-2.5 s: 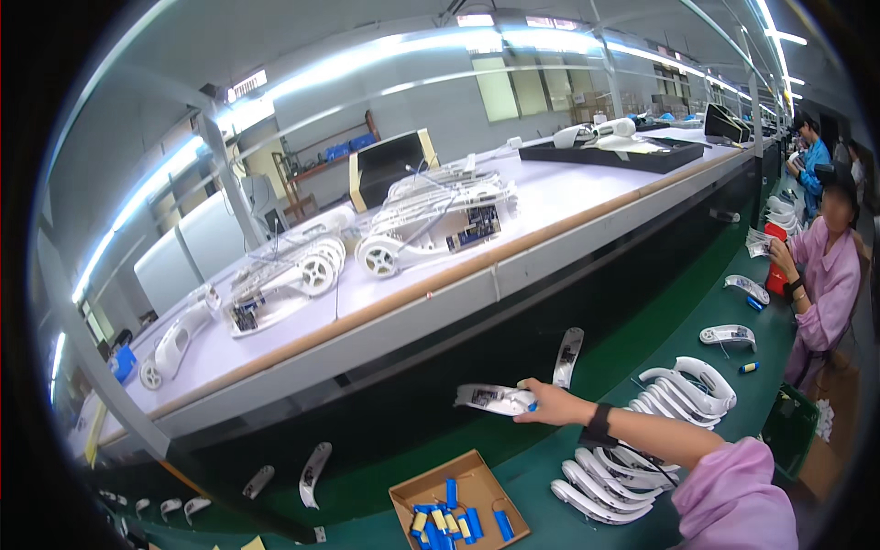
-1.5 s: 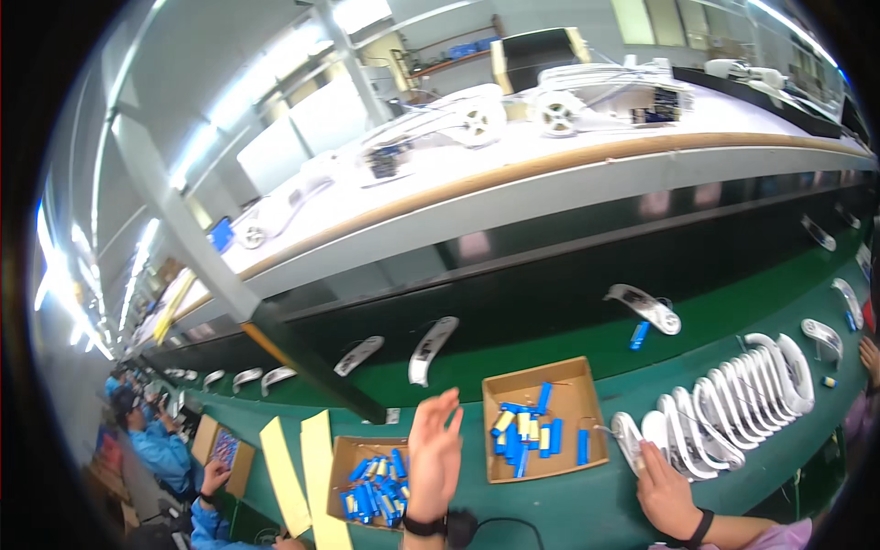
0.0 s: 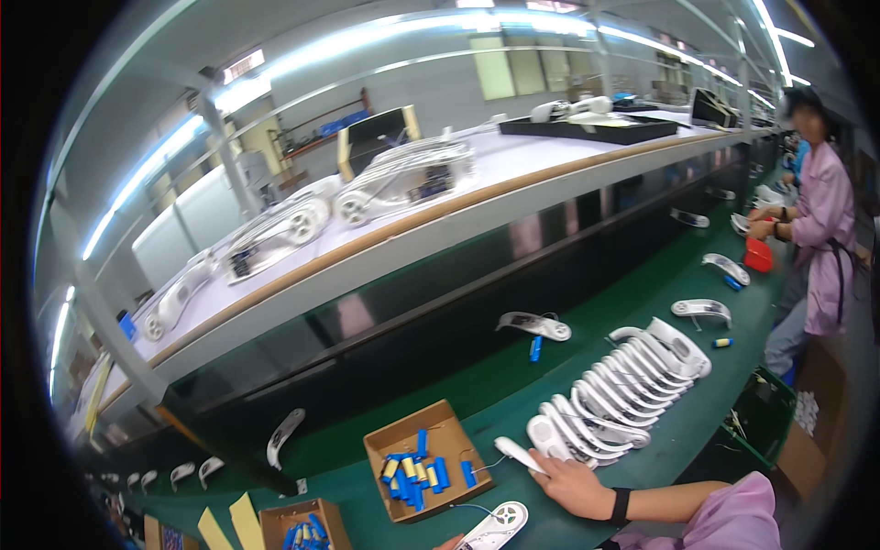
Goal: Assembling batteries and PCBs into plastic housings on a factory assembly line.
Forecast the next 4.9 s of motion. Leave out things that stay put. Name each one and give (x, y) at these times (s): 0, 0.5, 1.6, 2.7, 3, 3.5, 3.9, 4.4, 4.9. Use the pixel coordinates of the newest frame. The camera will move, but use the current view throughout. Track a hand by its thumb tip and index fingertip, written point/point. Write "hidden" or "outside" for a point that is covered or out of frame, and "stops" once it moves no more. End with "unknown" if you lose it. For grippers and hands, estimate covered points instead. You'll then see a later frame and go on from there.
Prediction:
white curved housing with PCB: (491, 529) (525, 520) (510, 527) (520, 536) (521, 535) (515, 535) (516, 542) (516, 544) outside
white curved housing with PCB: (523, 458) (547, 441) (565, 434) stops
left hand: outside/(463, 542) outside/(490, 535) outside/(488, 529) outside/(511, 547) outside outside/(503, 531) outside/(508, 539) outside/(508, 538) outside/(500, 534)
right hand: (547, 485)/(543, 473) (569, 465)/(563, 454) (537, 494)/(528, 475) outside/(525, 547) outside/(522, 546) (529, 549)/(528, 540) (524, 547)/(528, 541) (524, 548)/(527, 543) (530, 542)/(526, 535)

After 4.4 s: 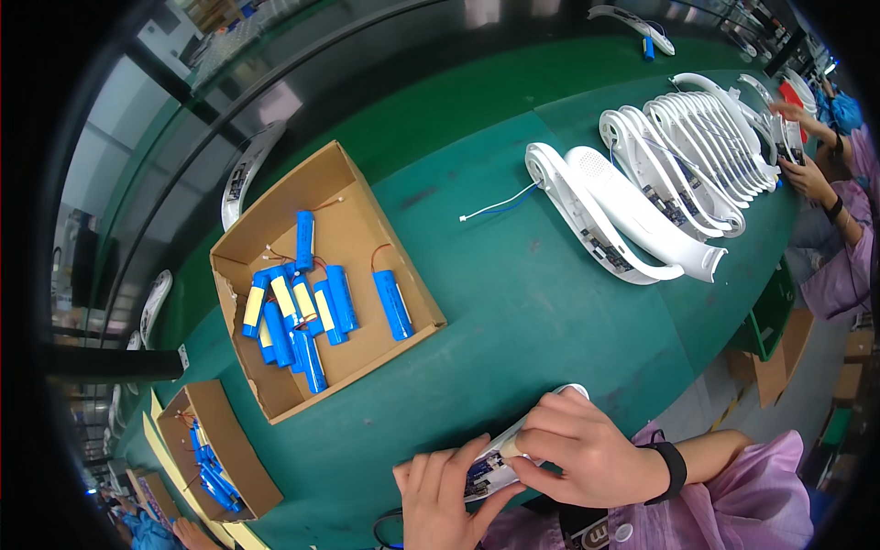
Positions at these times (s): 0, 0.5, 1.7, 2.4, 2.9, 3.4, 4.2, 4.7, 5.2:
white curved housing with PCB: (503, 456) (506, 476) hidden (536, 398) (520, 418) (607, 399) (561, 408) (508, 447) (492, 446)
white curved housing with PCB: (247, 172) (247, 172) (247, 172) (335, 110) (436, 247) (578, 205) (599, 193) stops
left hand: (519, 489)/(486, 437) (509, 495)/(471, 427) (514, 460)/(487, 436) (342, 136)/(307, 115) (473, 321)/(397, 270) (613, 296)/(607, 255) (586, 364)/(575, 311) (495, 477)/(500, 427) (496, 467)/(482, 422)
right hand: (516, 461)/(525, 456) (532, 458)/(526, 447) (550, 474)/(521, 454) (572, 412)/(571, 394) (571, 416)/(567, 370) (629, 376)/(636, 352) (635, 365)/(633, 341) (302, 277)/(302, 268) (220, 202)/(218, 205)

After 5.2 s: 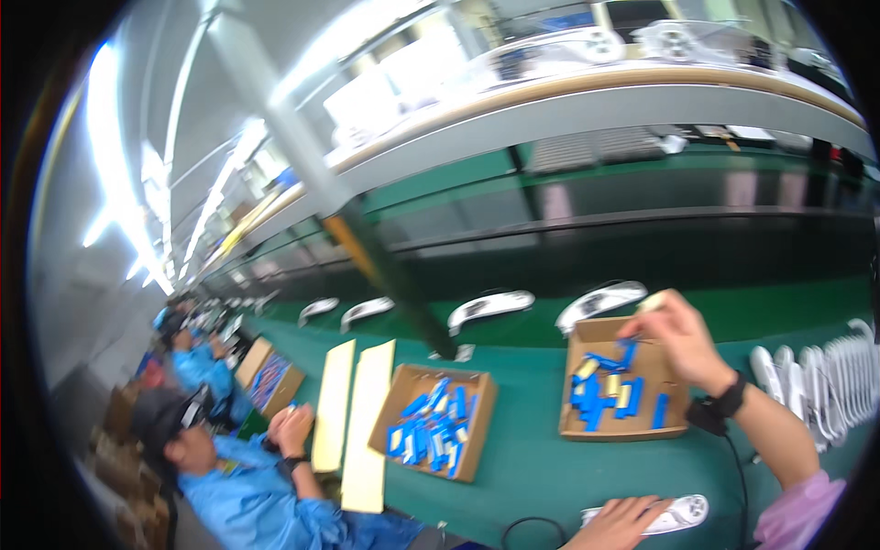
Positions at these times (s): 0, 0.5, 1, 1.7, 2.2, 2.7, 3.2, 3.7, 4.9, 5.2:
white curved housing with PCB: (657, 517) (659, 512) (681, 506) (669, 518) (667, 519) (671, 516) (696, 495) (695, 487) (694, 487) (685, 460)
left hand: (644, 535)/(665, 498) (683, 536)/(679, 534) (666, 534)/(665, 493) outside/(656, 510) outside/(652, 512) outside/(638, 517) (648, 544)/(652, 512) (653, 540)/(655, 513) (647, 535)/(652, 497) (667, 538)/(679, 522)
right hand: (648, 312)/(639, 310) (692, 528)/(685, 521) (680, 537)/(685, 534) (666, 529)/(674, 531) (661, 532)/(668, 530) (656, 531)/(664, 526) (668, 534)/(679, 526) (665, 530)/(678, 523) (678, 526)/(687, 519) (677, 530)/(678, 523)

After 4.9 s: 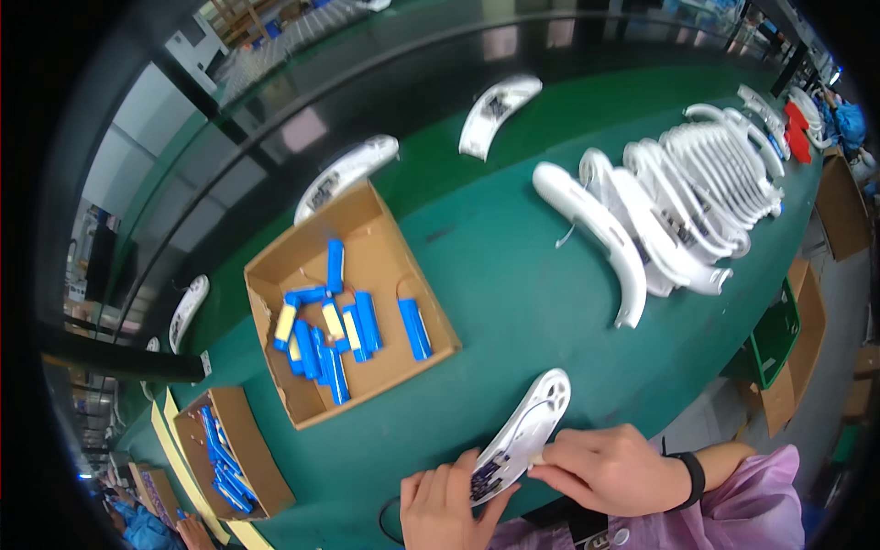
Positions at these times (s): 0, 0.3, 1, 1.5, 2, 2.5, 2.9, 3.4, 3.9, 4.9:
white curved housing with PCB: (514, 443) (464, 428) (464, 428) (464, 428) (464, 428) (464, 428) (464, 428) (464, 428) (464, 428) (503, 429)
white curved housing with PCB: (605, 236) (605, 236) (605, 236) (605, 236) (605, 236) (605, 236) (626, 209) (632, 231) stops
white curved housing with PCB: (495, 113) (495, 113) (524, 123) (526, 132) (578, 243) (555, 234) (593, 239) (622, 260) stops
white curved housing with PCB: (344, 172) (344, 172) (402, 141) (406, 89) (534, 235) (508, 241) (556, 231) (579, 261) stops
left hand: (504, 489)/(470, 451) (527, 499)/(527, 481) (417, 171)/(398, 134) (430, 98)/(390, 84) (563, 256)/(517, 253) (539, 257)/(501, 248) (604, 258)/(552, 220) (591, 478)/(582, 464) (549, 508)/(543, 500) (503, 486)/(496, 463)
right hand: (534, 477)/(542, 462) (535, 482)/(533, 467) (522, 87)/(529, 92) (537, 149)/(540, 116) (596, 265)/(602, 245) (565, 257)/(579, 243) (621, 267)/(635, 253) (627, 447)/(595, 414) (561, 511)/(553, 433) (539, 466)/(539, 454)

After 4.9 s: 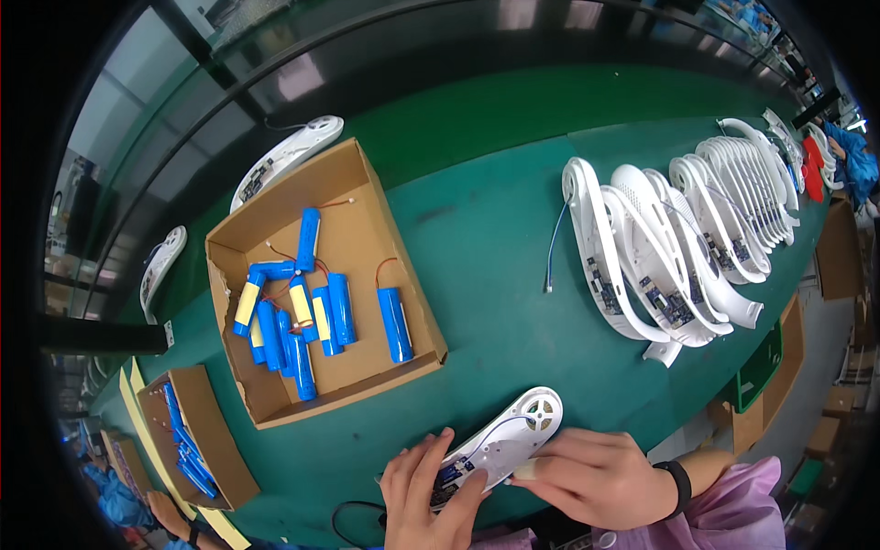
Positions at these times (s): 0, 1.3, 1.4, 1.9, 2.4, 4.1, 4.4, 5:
white curved housing with PCB: (492, 448) (489, 461) (490, 463) hidden hidden (502, 493) (488, 492) (490, 483)
white curved housing with PCB: (282, 158) (282, 158) (282, 158) (282, 158) (400, 87) (644, 72) stops
left hand: (480, 493)/(476, 472) (482, 493)/(487, 477) (478, 493)/(483, 477) (363, 213)/(336, 156) (381, 132)/(377, 70) (481, 494)/(475, 471) (492, 508)/(476, 477) (486, 516)/(464, 475)
right hand: (523, 481)/(525, 470) (526, 482)/(503, 450) (523, 487)/(483, 433) (501, 479)/(469, 445) (496, 468)/(475, 435) (501, 490)/(495, 472) (508, 497)/(501, 486) (496, 487)/(507, 480)

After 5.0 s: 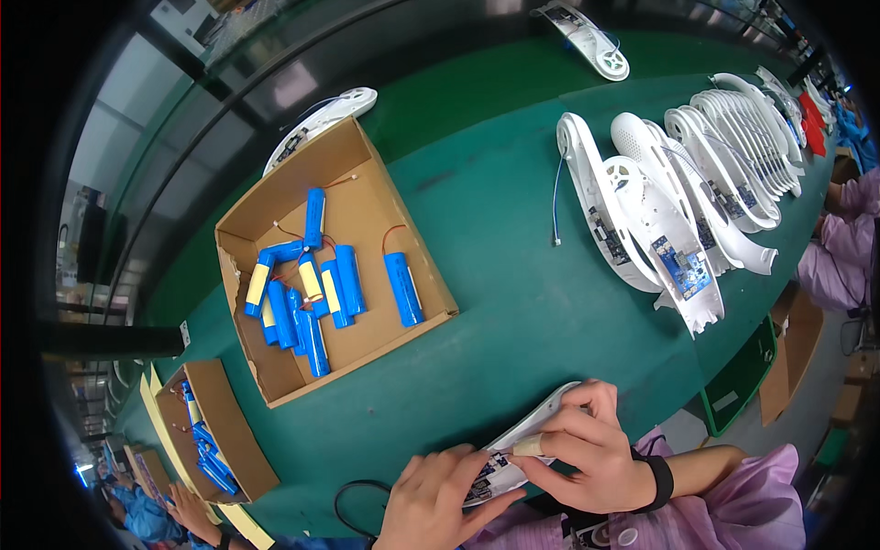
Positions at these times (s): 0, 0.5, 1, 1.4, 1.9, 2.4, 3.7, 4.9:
white curved housing with PCB: (512, 456) (505, 457) (513, 453) (519, 444) (520, 440) (505, 479) (516, 442) (521, 430)
blue battery with wire lead: hidden hidden (342, 281) (356, 289) (348, 342) (385, 322) hidden (597, 434)
left hand: (511, 496)/(484, 451) (506, 500)/(494, 461) (502, 489)/(504, 458) (510, 477)/(505, 438) (520, 464)/(501, 410) (415, 406)/(385, 378) (508, 485)/(484, 444) (501, 473)/(504, 439)
right hand: (519, 463)/(530, 453) (518, 465)/(519, 451) (565, 465)/(554, 443) (348, 249)/(361, 239) (329, 296)/(348, 291) (369, 253)/(360, 245) (536, 443)/(541, 431) (566, 451)/(560, 423)

